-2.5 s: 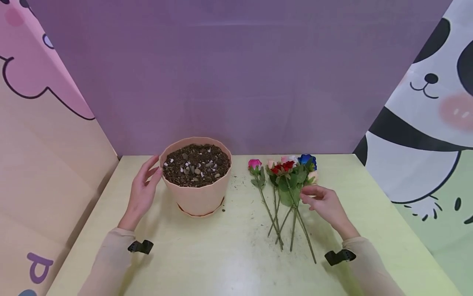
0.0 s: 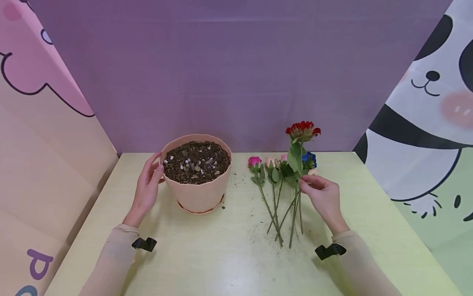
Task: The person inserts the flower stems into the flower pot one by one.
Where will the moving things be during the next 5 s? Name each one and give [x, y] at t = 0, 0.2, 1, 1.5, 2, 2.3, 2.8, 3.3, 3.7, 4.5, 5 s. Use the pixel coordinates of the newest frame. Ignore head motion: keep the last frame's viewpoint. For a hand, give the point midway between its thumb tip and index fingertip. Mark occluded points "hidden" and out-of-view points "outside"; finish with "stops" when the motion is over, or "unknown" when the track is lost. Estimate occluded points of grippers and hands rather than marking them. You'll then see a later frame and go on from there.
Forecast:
red flower: [301, 163] [299, 157] [286, 135] [277, 112] [271, 95] [255, 89] [234, 95] [218, 100] [209, 103] [193, 110] [191, 112]
right hand: [307, 178] [303, 174] [288, 150] [277, 130] [269, 113] [256, 109] [237, 111] [222, 114] [214, 118] [201, 135] [202, 140]

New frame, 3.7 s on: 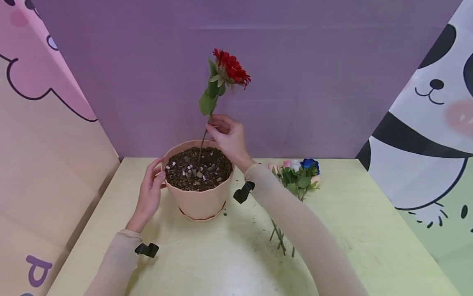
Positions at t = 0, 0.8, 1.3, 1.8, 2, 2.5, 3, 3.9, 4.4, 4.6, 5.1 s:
red flower: [212, 109] [196, 115] [194, 118] stops
right hand: [217, 124] [204, 141] [204, 146] [202, 145] [203, 141] [206, 136] [218, 131] [253, 145] [268, 156] [274, 159] [290, 166]

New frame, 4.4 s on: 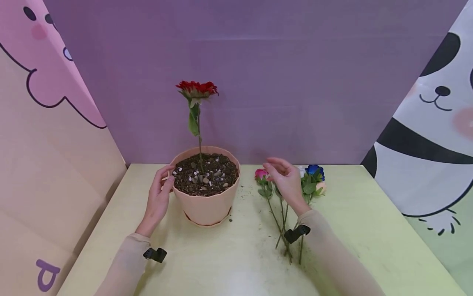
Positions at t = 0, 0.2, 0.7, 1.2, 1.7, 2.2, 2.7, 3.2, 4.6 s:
blue rose: [311, 186] [311, 186] [311, 186] [311, 186] [311, 186] [313, 195] [312, 196] [315, 190] [307, 162]
right hand: [274, 162] [279, 165] [296, 172] [310, 186] [313, 202] [311, 208] [314, 203] [316, 194] [302, 171]

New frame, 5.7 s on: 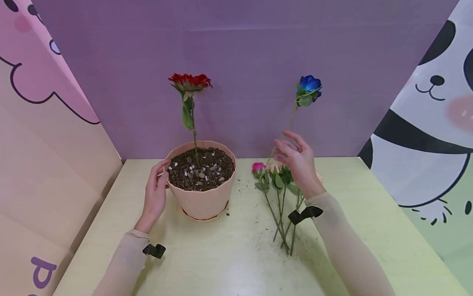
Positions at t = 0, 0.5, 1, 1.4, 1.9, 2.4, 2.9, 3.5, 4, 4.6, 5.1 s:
blue rose: [290, 122] [286, 106] [262, 92] [243, 97] [232, 98] [220, 100] [215, 103] [215, 111] [211, 112] [217, 113] [219, 112]
right hand: [287, 136] [279, 121] [255, 114] [242, 116] [232, 122] [224, 125] [221, 131] [220, 140] [220, 142] [221, 140] [227, 135]

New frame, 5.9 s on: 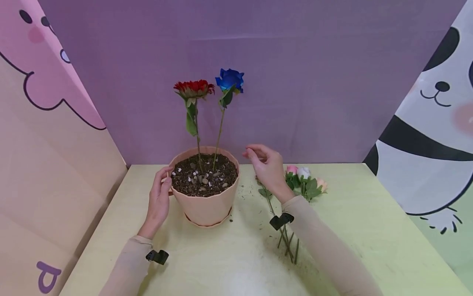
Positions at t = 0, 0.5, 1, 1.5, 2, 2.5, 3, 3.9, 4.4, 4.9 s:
light pink rose: [291, 176] [291, 176] [291, 176] [291, 176] [291, 176] [285, 195] [285, 189] [289, 173] [289, 165] [285, 155]
right hand: [255, 149] [281, 163] [298, 179] [300, 194] [295, 197] [292, 200] [292, 195] [296, 182] [293, 176] [290, 164]

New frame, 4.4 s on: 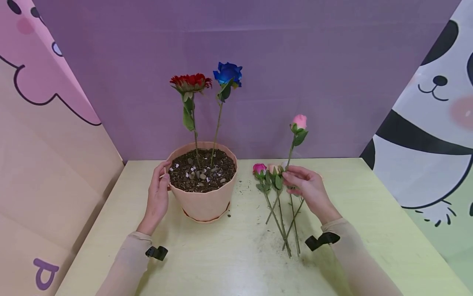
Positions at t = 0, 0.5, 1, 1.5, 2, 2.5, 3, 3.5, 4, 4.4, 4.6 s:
light pink rose: [289, 158] [286, 148] [282, 136] [281, 127] [273, 121] [252, 120] [226, 116] [219, 120] stops
right hand: [291, 171] [288, 159] [282, 148] [280, 139] [269, 132] [250, 134] [232, 138] [229, 141] stops

